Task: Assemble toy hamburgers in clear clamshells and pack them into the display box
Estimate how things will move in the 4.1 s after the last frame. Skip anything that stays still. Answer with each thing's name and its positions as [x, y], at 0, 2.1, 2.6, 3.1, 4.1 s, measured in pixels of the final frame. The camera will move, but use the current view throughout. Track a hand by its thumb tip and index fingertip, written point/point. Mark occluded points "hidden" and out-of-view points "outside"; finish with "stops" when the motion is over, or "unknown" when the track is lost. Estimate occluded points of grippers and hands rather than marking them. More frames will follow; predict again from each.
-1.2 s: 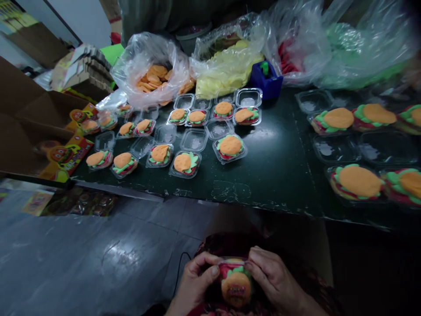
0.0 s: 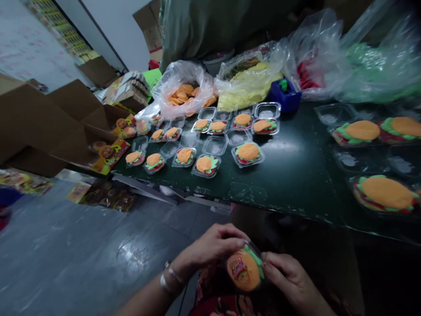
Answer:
toy hamburger in clear clamshell: [244, 268] hidden hidden [226, 158] [243, 183]
right hand: [261, 266]/[275, 285] [274, 79]/[277, 79] [284, 92]/[283, 96] unknown

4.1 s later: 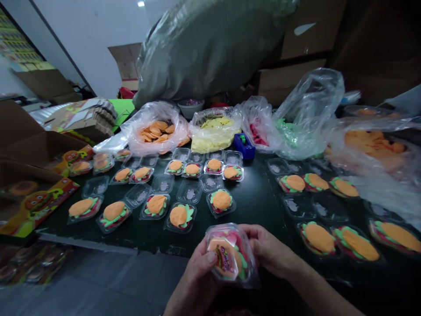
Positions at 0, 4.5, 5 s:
toy hamburger in clear clamshell: [228, 255] outside outside
left hand: [217, 253]/[228, 232] outside [102, 213]/[112, 209]

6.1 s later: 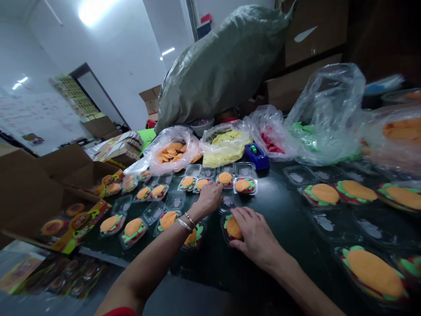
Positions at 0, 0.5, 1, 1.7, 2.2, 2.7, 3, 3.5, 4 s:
toy hamburger in clear clamshell: [234, 227] [245, 249] [249, 253] [244, 253] [250, 255] [254, 261] [253, 266] [255, 264] [253, 268]
left hand: [221, 197]/[221, 192] [237, 201]/[238, 201] [234, 203]/[239, 201] [232, 205]/[237, 203] [233, 212]/[240, 210] [241, 266]/[256, 252] [233, 265]/[247, 229] [236, 261]/[249, 232] [248, 292]/[248, 252]
right hand: [237, 242]/[233, 214] [247, 268]/[239, 236] [266, 269]/[260, 249] [243, 272]/[236, 250] [261, 268]/[257, 248] [260, 276]/[262, 237] [262, 282]/[259, 235] [263, 280]/[261, 236] [256, 274]/[257, 241]

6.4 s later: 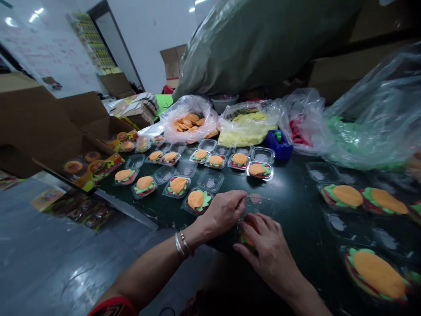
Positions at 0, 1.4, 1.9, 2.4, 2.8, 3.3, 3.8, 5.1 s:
toy hamburger in clear clamshell: [250, 232] [257, 236] [257, 236] [259, 241] [261, 240] [266, 305] outside outside
left hand: [242, 201]/[247, 201] [251, 252]/[265, 241] [253, 260]/[256, 220] [256, 223]/[252, 223] [257, 219]/[254, 222] [252, 266]/[252, 272] outside [239, 311]/[238, 306]
right hand: [238, 242]/[237, 226] [260, 260]/[261, 222] [253, 248]/[258, 221] [259, 252]/[266, 228] [257, 251]/[267, 225] [297, 307]/[293, 310] outside outside

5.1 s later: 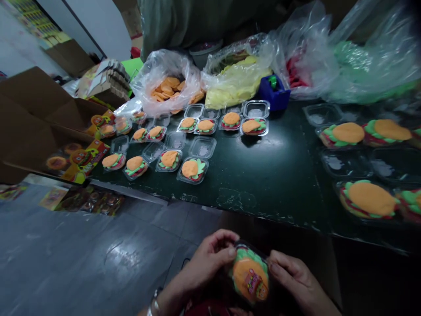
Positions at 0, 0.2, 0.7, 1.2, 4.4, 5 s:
toy hamburger in clear clamshell: [250, 276] [248, 285] [238, 218] [268, 248] [241, 175] [247, 191]
left hand: [241, 252]/[241, 248] [244, 258]/[247, 262] [224, 202]/[225, 205] [247, 230]/[248, 231] [235, 167]/[235, 162] [242, 181]/[238, 172]
right hand: [269, 263]/[281, 283] [264, 268]/[278, 288] [258, 230]/[258, 244] [287, 240]/[290, 260] unknown

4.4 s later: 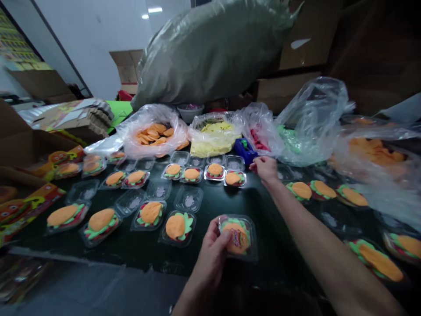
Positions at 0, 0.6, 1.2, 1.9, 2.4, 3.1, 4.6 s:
toy hamburger in clear clamshell: [236, 237] [247, 260] [248, 274] [267, 238] [271, 232] [254, 261] [270, 278]
left hand: [231, 230]/[227, 220] [242, 250]/[234, 234] [247, 268]/[233, 240] [263, 235]/[248, 222] [272, 237]/[253, 212] [251, 253]/[243, 241] [267, 273]/[257, 254]

